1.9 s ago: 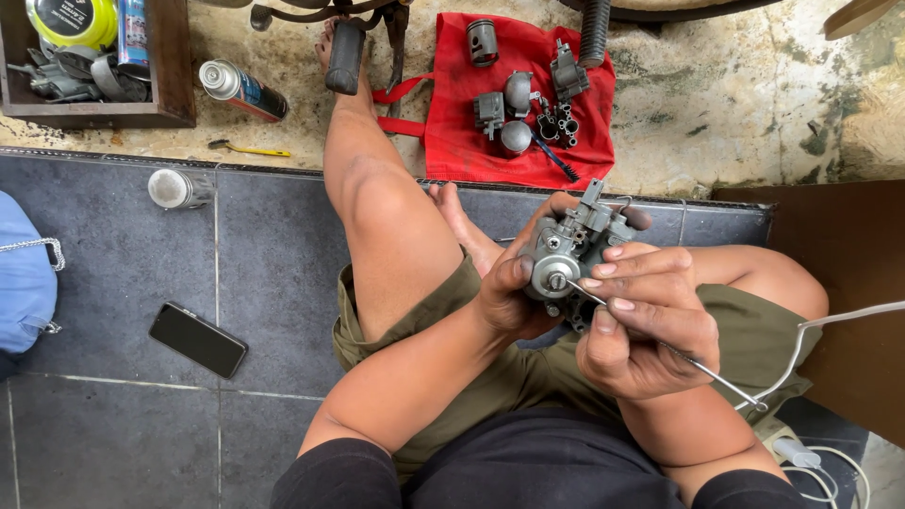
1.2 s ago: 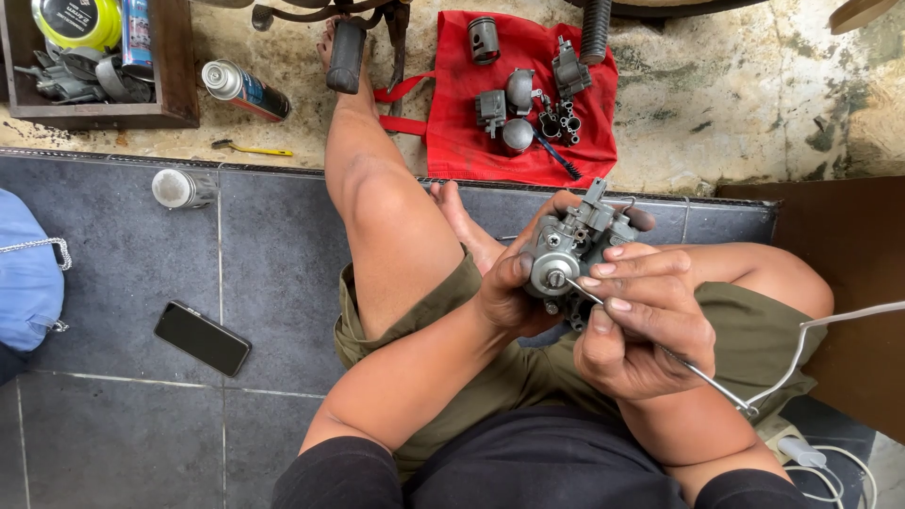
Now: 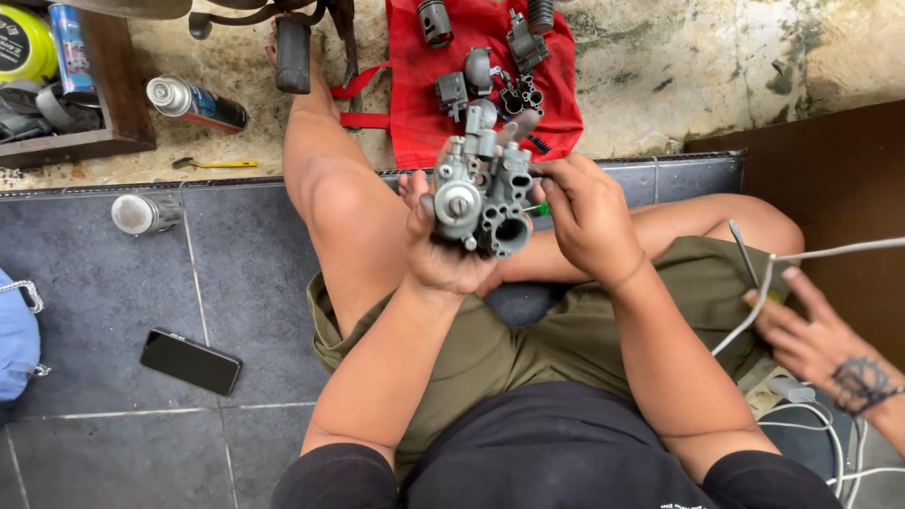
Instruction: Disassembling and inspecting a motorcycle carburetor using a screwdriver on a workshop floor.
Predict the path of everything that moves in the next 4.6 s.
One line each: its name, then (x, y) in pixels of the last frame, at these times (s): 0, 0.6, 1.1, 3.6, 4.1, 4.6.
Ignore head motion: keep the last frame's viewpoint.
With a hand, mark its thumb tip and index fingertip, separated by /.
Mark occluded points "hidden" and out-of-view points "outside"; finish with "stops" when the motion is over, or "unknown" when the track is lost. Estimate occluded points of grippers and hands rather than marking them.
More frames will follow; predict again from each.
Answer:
grey metal carburetor body: (481, 195) (475, 182) (481, 179) (554, 238) (554, 233) (541, 228)
yellow and black screwdriver: (764, 305) (764, 305) (764, 305) (767, 244) (770, 286) (773, 335)
round metal carburetor cap with screw: (457, 204) (459, 175) (462, 171) (576, 257) (571, 226) (555, 215)
left hand: (418, 202)/(453, 147) (430, 183)/(463, 132) (425, 182)/(477, 121) (540, 255)/(551, 184) (526, 221)/(539, 177) (514, 212)/(523, 179)
right hand: (550, 181)/(532, 171) (535, 210)/(536, 211) (829, 398)/(845, 379) (864, 392)/(869, 381) unknown

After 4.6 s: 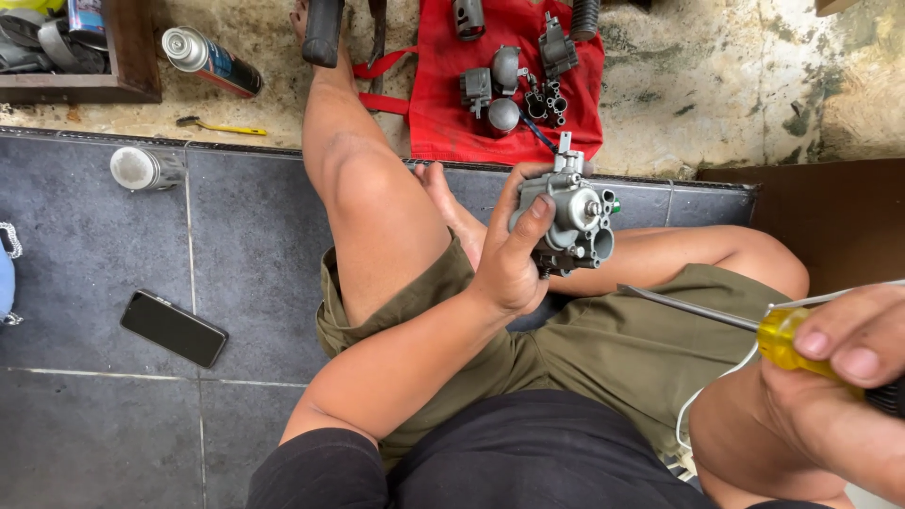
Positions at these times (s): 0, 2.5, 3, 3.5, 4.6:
grey metal carburetor body: (568, 221) (571, 242) (572, 236) (574, 234) (608, 182)
yellow and black screwdriver: (795, 341) hidden hidden (730, 280) (763, 145)
round metal carburetor cap with screw: (584, 209) (583, 241) (576, 229) (568, 229) (597, 157)
left hand: (545, 202)/(555, 171) (553, 215)/(573, 178) (546, 206)/(573, 183) (542, 215)/(569, 178) (571, 138)/(630, 131)

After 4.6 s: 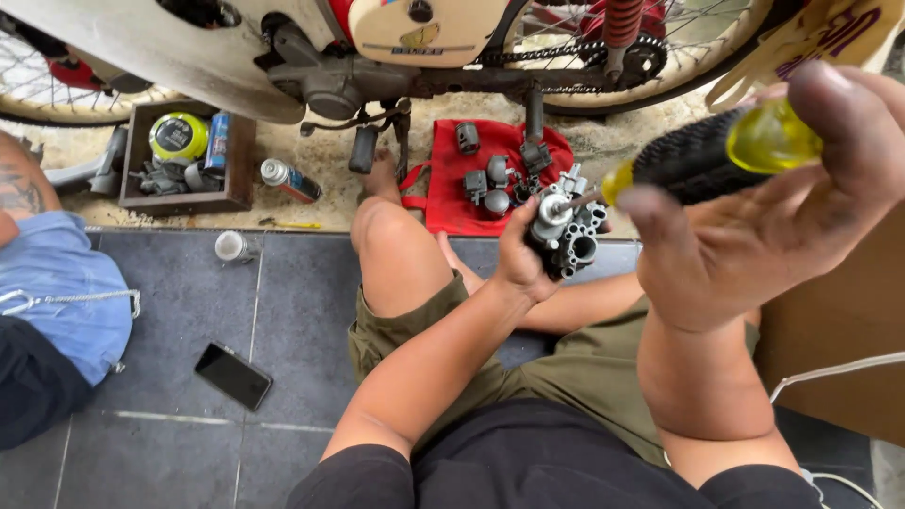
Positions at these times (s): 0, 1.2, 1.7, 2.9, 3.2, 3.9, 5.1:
grey metal carburetor body: (566, 229) (547, 234) stops
yellow and black screwdriver: (629, 181) (600, 212) (600, 211) (580, 187) (596, 189) (589, 206) (606, 198)
round metal carburetor cap with screw: (554, 211) (541, 223) (545, 225) (534, 222) (533, 223) (533, 228) (538, 228)
left hand: (531, 198)/(576, 189) (520, 213)/(547, 190) (524, 216)/(545, 198) (513, 214)/(534, 194) (513, 215)/(536, 192) stops
right hand: (638, 191)/(834, 86) (724, 239)/(744, 163) (751, 252)/(743, 127) (709, 170)/(706, 106) (737, 184)/(761, 88) (692, 257)/(752, 129) (647, 177)/(790, 107)

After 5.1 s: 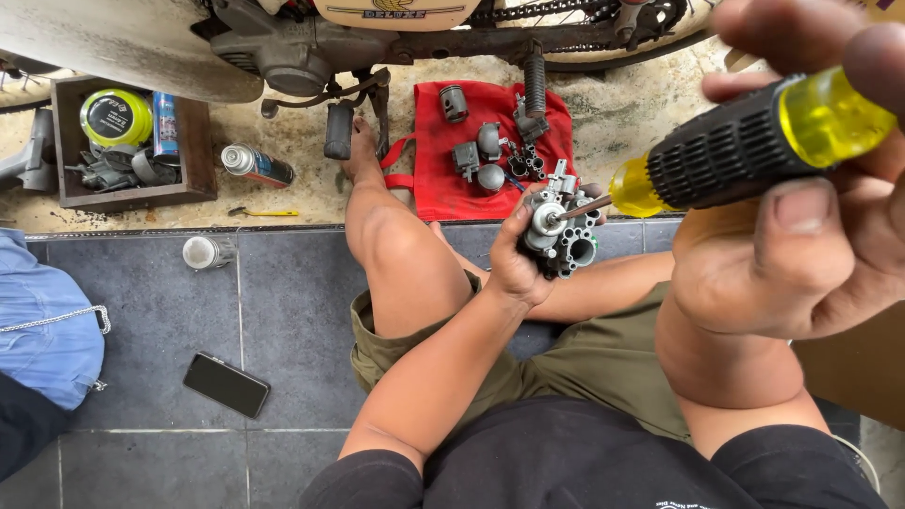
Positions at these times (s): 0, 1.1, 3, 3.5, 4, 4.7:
grey metal carburetor body: (559, 229) (534, 215) (524, 282) (567, 323) (607, 328) (571, 295)
yellow and black screwdriver: (639, 187) (625, 170) hidden hidden (804, 274) (794, 265)
round metal carburetor cap with screw: (549, 219) (520, 206) (504, 268) (542, 315) (586, 314) (555, 279)
left hand: (524, 212)/(553, 183) (497, 200)/(519, 174) (478, 266)/(536, 230) (502, 306)/(586, 275) (562, 297)/(626, 274) (535, 264)/(587, 260)
right hand: (685, 162)/(889, 69) (740, 139)/(851, 39) unknown

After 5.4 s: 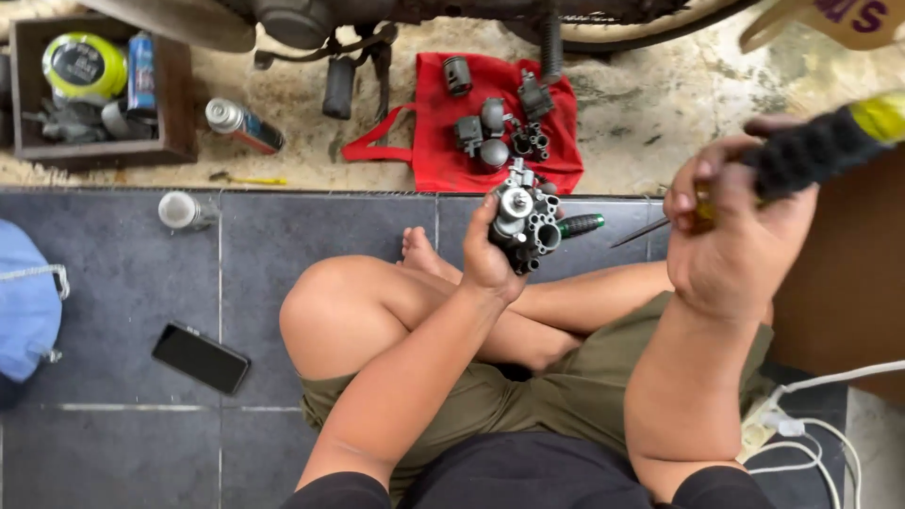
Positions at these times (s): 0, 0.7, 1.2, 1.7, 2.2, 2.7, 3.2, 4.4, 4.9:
grey metal carburetor body: (525, 219) (488, 194) (515, 210) (519, 219) (523, 220) (525, 221) (525, 221) (525, 221) (452, 181)
yellow and black screwdriver: (714, 198) hidden hidden hidden hidden hidden hidden hidden (542, 251)
round metal carburetor cap with screw: (516, 204) (477, 185) (523, 207) (532, 221) (537, 226) (540, 227) (542, 225) (591, 214) (563, 197)
left hand: (490, 199)/(525, 179) (447, 176)/(474, 162) (492, 197)/(516, 182) (502, 201)/(519, 188) (512, 219)/(522, 190) (515, 222)/(525, 192) (523, 221)/(525, 191) (506, 196)/(528, 182) (404, 171)/(439, 143)
right hand: (747, 177)/(760, 132) (524, 265)/(523, 242) (520, 206)/(532, 195) (534, 216)/(538, 210) (536, 225)/(548, 218) (541, 222)/(543, 215) (540, 218)/(546, 210) (613, 213)/(589, 188) (561, 197)/(557, 190)

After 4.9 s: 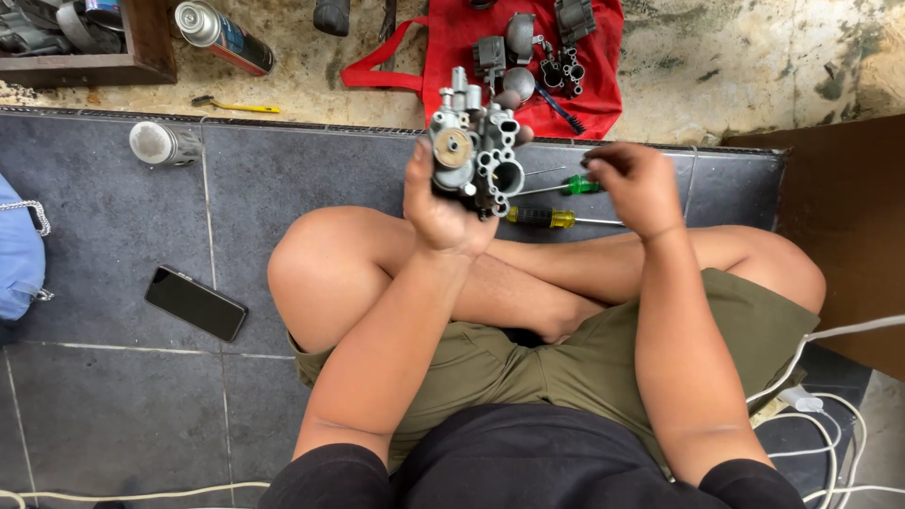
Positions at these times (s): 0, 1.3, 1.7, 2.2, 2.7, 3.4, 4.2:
grey metal carburetor body: (474, 156) (497, 163) (513, 172) (541, 193) (559, 244) stops
round metal carburetor cap with screw: (594, 163) (568, 186) (568, 184) (569, 180) (570, 173) stops
left hand: (416, 141)/(460, 106) (448, 147)/(495, 109) (468, 145)/(499, 117) (490, 152)/(562, 147) (535, 177)/(586, 200) (539, 183)/(591, 198) (527, 189)/(586, 189)
right hand: (592, 164)/(588, 155) (574, 188)/(573, 182) (570, 191)/(570, 181) (630, 143)/(621, 132) (623, 199)/(611, 216) (626, 211)/(621, 208) (621, 211)/(607, 204)

